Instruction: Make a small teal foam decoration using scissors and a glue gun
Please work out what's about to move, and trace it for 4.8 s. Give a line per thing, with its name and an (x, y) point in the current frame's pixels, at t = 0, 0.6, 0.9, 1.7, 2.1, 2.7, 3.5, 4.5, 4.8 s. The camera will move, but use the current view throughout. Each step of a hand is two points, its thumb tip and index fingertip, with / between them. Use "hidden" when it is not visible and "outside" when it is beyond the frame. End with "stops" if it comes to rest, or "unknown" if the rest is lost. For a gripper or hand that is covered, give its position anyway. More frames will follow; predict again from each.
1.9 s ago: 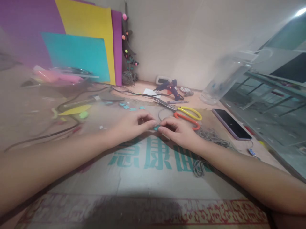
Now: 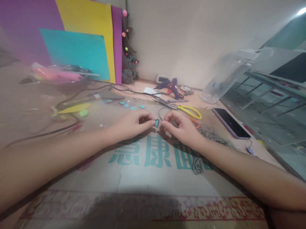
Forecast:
right hand: (160, 122)/(166, 124) (159, 126)/(159, 128) (159, 124)/(162, 127) (160, 123)/(163, 125) (163, 120)/(159, 124) (160, 123)/(164, 123) (164, 119)/(160, 122) (161, 120)/(162, 123) (160, 121)/(161, 125)

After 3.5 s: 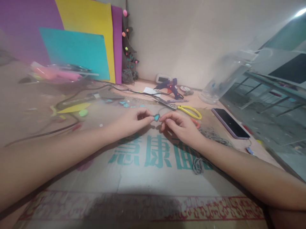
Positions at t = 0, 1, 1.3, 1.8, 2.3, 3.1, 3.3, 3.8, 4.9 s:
small teal foam piece: (157, 118) (158, 120) (158, 121) hidden hidden (154, 115) (157, 118) (151, 119) (158, 125)
left hand: (155, 118)/(152, 123) (156, 121)/(153, 125) (156, 120)/(153, 125) (153, 114)/(149, 120) (150, 120)/(144, 120) (152, 125)/(156, 112) (152, 125)/(154, 120) (151, 123)/(152, 117) (157, 124)/(157, 123)
right hand: (164, 120)/(161, 122) (161, 120)/(162, 123) (160, 121)/(161, 125) (165, 115)/(164, 121) (169, 117)/(167, 115) (184, 119)/(180, 111) (186, 114)/(181, 108) (162, 125)/(160, 117) (161, 126)/(160, 126)

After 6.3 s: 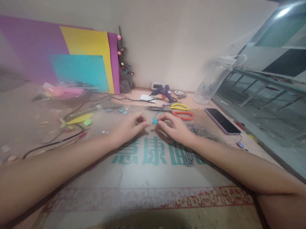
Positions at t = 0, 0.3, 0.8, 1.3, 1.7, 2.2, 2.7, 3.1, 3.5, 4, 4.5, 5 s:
small teal foam piece: (155, 122) (154, 122) (153, 125) (155, 121) (160, 115) (157, 119) (153, 126) (149, 121) (150, 121) (149, 119) (146, 115) (145, 114)
dark blue glue gun: (164, 92) (164, 92) (164, 92) (164, 92) (164, 92) (164, 92) (164, 92) (164, 92) (164, 92) (167, 89) (175, 100) (168, 121)
left hand: (150, 123)/(144, 126) (153, 127)/(150, 125) (150, 126)/(149, 129) (144, 117)/(144, 120) (141, 111)/(141, 120) (148, 119)/(142, 130) (151, 125)/(149, 130) (148, 120)/(145, 126) (148, 119)/(146, 123) (146, 118)/(144, 121) (144, 115)/(140, 119) (143, 114)/(140, 119)
right hand: (159, 122)/(159, 123) (158, 122)/(159, 124) (156, 126)/(156, 128) (159, 122)/(159, 125) (163, 116)/(163, 119) (160, 119)/(160, 124) (156, 124)/(157, 128) (167, 114)/(165, 116) (171, 100)/(172, 93) (168, 95)/(169, 91) (170, 108)/(169, 109) (163, 126)/(170, 126)

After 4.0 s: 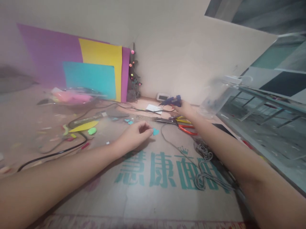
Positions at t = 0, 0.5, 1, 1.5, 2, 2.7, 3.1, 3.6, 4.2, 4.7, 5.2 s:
dark blue glue gun: (172, 102) (184, 116) (177, 137) (175, 138) (175, 138) (176, 138) (176, 138) (176, 137) stops
right hand: (173, 107)/(174, 104) (178, 122)/(176, 123) (171, 141)/(177, 142) (169, 142)/(176, 142) (170, 141)/(176, 142) (170, 142)/(177, 143) (170, 142)/(177, 143) (171, 140)/(179, 142) stops

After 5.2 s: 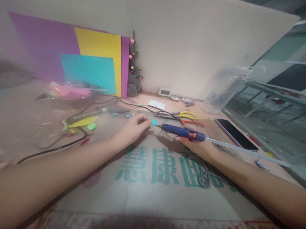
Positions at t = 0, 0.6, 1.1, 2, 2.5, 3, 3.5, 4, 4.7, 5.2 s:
dark blue glue gun: (182, 132) (182, 132) (183, 131) (188, 121) (180, 92) (171, 99) stops
tangled grey cord: (206, 170) (206, 170) (206, 170) (206, 170) (206, 170) (206, 170) (206, 170) (212, 164) (209, 170) (209, 165)
right hand: (173, 136)/(184, 138) (174, 136)/(182, 137) (175, 135)/(183, 137) (182, 125)/(182, 131) (178, 97)/(180, 100) (172, 103)/(171, 102) (181, 103)/(184, 101) (168, 125)/(164, 125) (175, 141)/(178, 131) (171, 127)/(173, 125)

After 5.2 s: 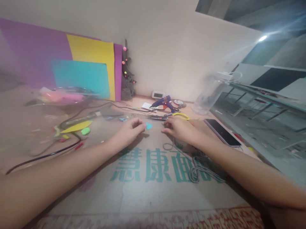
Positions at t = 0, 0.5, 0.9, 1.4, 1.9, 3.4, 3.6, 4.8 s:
small teal foam piece: (149, 126) (150, 127) (151, 129) (152, 131) (152, 132) (154, 135) stops
tangled grey cord: (197, 160) (199, 142) (197, 144) stops
left hand: (147, 125)/(143, 130) (149, 126)/(145, 131) (149, 128)/(146, 132) (151, 129)/(148, 134) (150, 130)/(148, 135) (153, 134)/(150, 138) (154, 134)/(151, 137) (150, 139)/(149, 143)
right hand: (164, 129)/(166, 126) (163, 131)/(157, 130) (160, 135)/(155, 137) (158, 135)/(155, 136) (159, 134)/(155, 137) (156, 133)/(157, 136) stops

